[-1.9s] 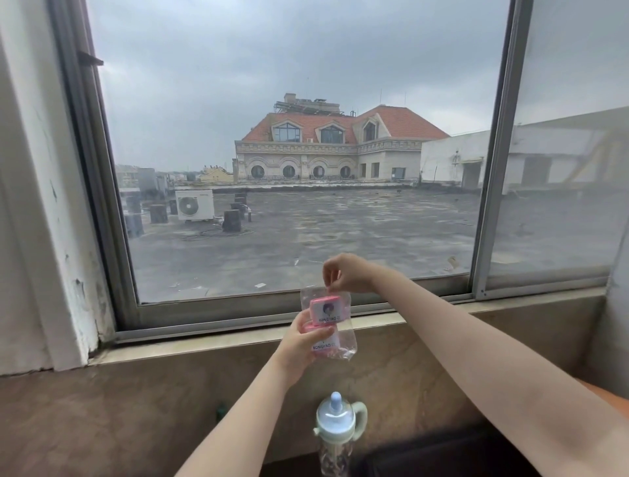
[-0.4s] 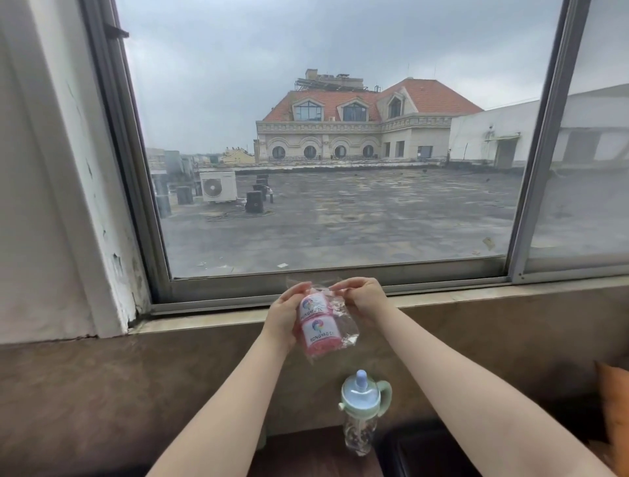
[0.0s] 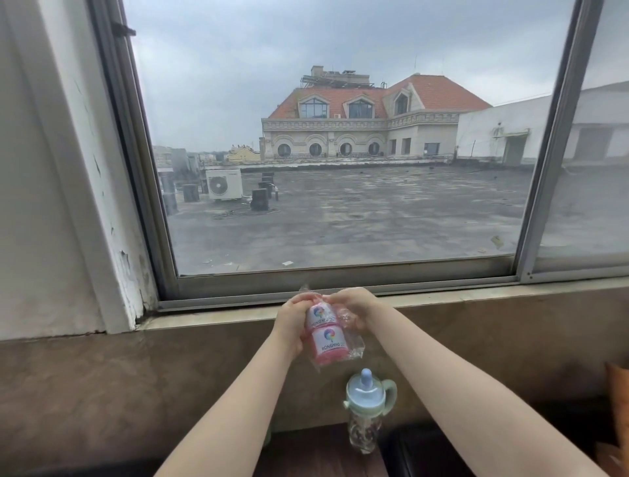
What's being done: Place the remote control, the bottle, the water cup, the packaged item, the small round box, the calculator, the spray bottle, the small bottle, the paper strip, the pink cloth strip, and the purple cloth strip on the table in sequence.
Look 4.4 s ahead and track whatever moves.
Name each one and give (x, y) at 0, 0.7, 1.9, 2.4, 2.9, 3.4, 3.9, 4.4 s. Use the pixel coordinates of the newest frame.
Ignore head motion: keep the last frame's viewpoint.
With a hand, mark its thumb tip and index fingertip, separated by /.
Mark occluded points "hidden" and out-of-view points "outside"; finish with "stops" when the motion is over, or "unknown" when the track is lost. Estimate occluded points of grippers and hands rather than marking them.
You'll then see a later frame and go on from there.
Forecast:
pink item in clear plastic bag: (328, 331) (320, 365) outside (263, 473) stops
left hand: (316, 306)/(322, 300) (301, 340)/(300, 340) (248, 466)/(250, 465) (250, 460)/(237, 463) outside outside outside outside
right hand: (319, 303)/(324, 308) (320, 327)/(323, 326) (268, 462)/(274, 456) (286, 458)/(298, 452) outside/(297, 469) outside outside outside

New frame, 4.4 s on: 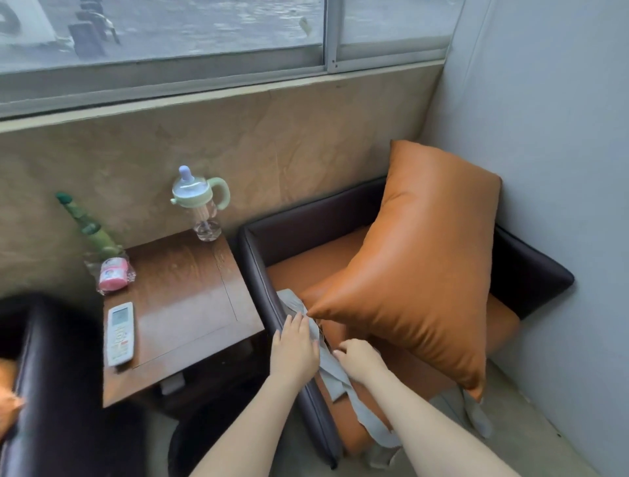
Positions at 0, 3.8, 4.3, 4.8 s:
left hand: (316, 333)/(305, 308) (112, 301)/(118, 291) (102, 283)/(108, 278) (217, 243)/(210, 223)
right hand: (337, 350)/(341, 352) (119, 302)/(121, 302) (140, 278)/(151, 275) (240, 237)/(250, 221)

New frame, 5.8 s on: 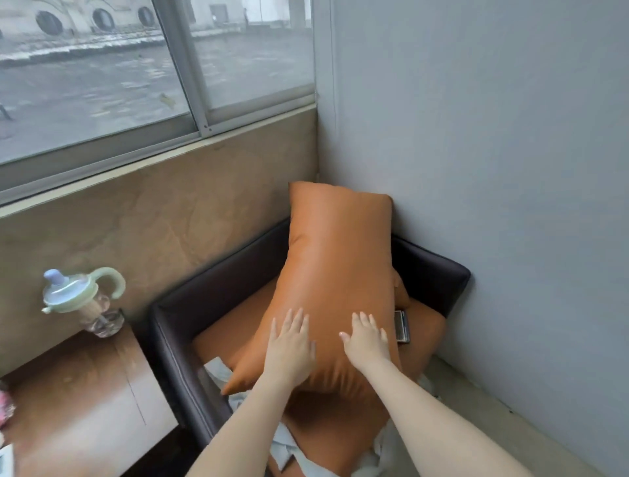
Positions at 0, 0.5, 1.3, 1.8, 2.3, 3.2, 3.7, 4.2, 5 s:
gold and black calculator: (401, 327) (401, 327) (401, 327) (401, 327) (401, 327) (379, 318) (321, 305) (210, 353) (24, 467)
large orange leather pillow: (329, 285) (329, 285) (319, 289) (268, 264) (232, 297) stops
left hand: (315, 333)/(305, 304) (407, 307)/(395, 286) (396, 341)/(385, 318) (305, 310)/(295, 283) (378, 332)/(367, 312) (364, 311)/(345, 297) (288, 299)/(303, 298) (171, 379)/(183, 367) outside
right hand: (343, 327)/(356, 308) (428, 305)/(433, 292) (427, 314)/(423, 300) (394, 312)/(393, 299) (397, 326)/(404, 313) (400, 304)/(397, 306) (325, 260)/(323, 264) (231, 325)/(219, 335) (53, 449)/(33, 464)

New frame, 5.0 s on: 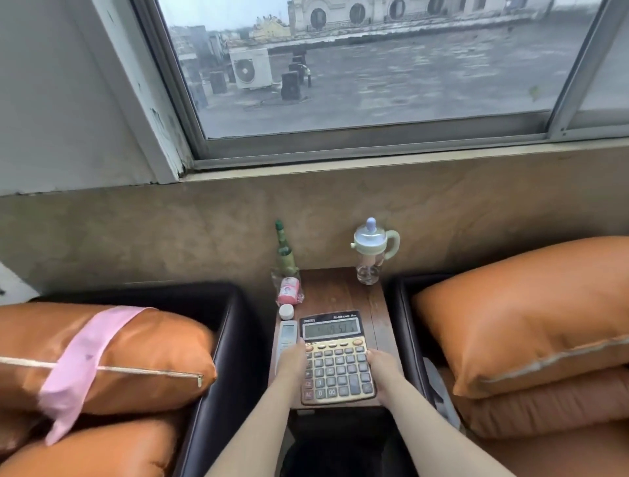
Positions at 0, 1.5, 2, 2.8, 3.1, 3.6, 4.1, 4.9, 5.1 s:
gold and black calculator: (336, 358) (323, 328) (322, 324) stops
large orange pillow with white zipper: (88, 359) (88, 359) (88, 359) (88, 359) (88, 359) (55, 362) (70, 360) stops
left hand: (301, 339)/(314, 347) (308, 310)/(313, 308) (308, 308)/(307, 296) (275, 353)/(267, 332) (223, 376)/(216, 354) (97, 420)/(94, 392) (83, 415)/(79, 389) outside outside
right hand: (360, 363)/(348, 363) (343, 324)/(339, 326) (330, 307)/(329, 312) (294, 329)/(293, 339) (246, 346)/(251, 351) (158, 382)/(163, 392) (138, 377)/(150, 377) (40, 403)/(68, 388) outside/(14, 395)

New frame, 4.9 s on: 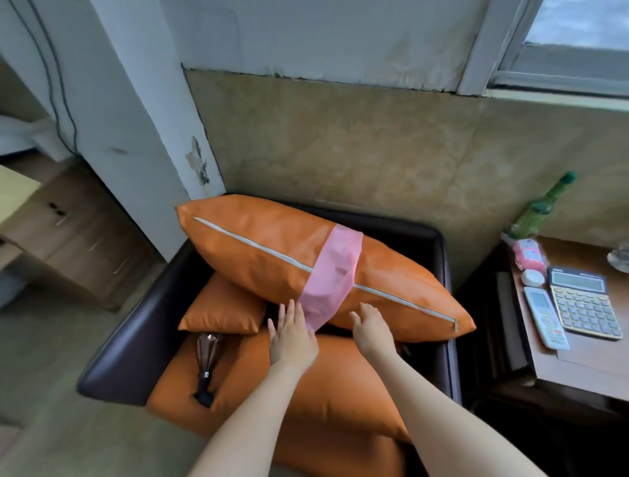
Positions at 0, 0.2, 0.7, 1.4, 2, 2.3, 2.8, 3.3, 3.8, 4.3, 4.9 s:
brown spray bottle with black trigger: (206, 362) (206, 362) (205, 361) (204, 360) (201, 366) (193, 353) (306, 355) (480, 362) outside outside outside
left hand: (306, 323)/(295, 296) (276, 330)/(269, 300) (207, 340)/(194, 316) (211, 374)/(189, 357) (207, 383)/(202, 388) (189, 373)/(184, 370) (325, 345)/(312, 348) (469, 397)/(467, 341) outside outside outside
right hand: (355, 311)/(362, 301) (318, 309)/(319, 294) (238, 329)/(244, 307) (221, 350)/(225, 327) (228, 353)/(237, 330) (225, 358)/(228, 324) (331, 360)/(325, 339) (468, 352)/(479, 345) outside outside outside

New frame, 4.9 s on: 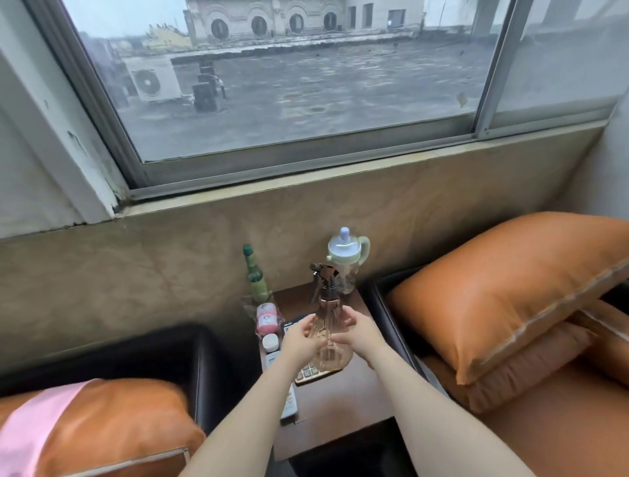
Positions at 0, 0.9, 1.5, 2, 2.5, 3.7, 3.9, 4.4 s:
brown spray bottle with black trigger: (329, 323) (285, 285) (285, 283) (293, 281) (294, 279) (286, 275) stops
left hand: (327, 345)/(317, 317) (278, 297)/(280, 286) (289, 296)/(281, 277) (290, 294)/(293, 280) (295, 282)/(293, 270) (277, 262)/(281, 258) (274, 263)/(277, 262) (278, 260)/(282, 259)
right hand: (334, 345)/(336, 318) (288, 289)/(288, 279) (293, 289)/(288, 277) (297, 291)/(299, 280) (303, 293)/(300, 281) (296, 290)/(300, 279) (296, 289)/(301, 276) (298, 267)/(304, 250)

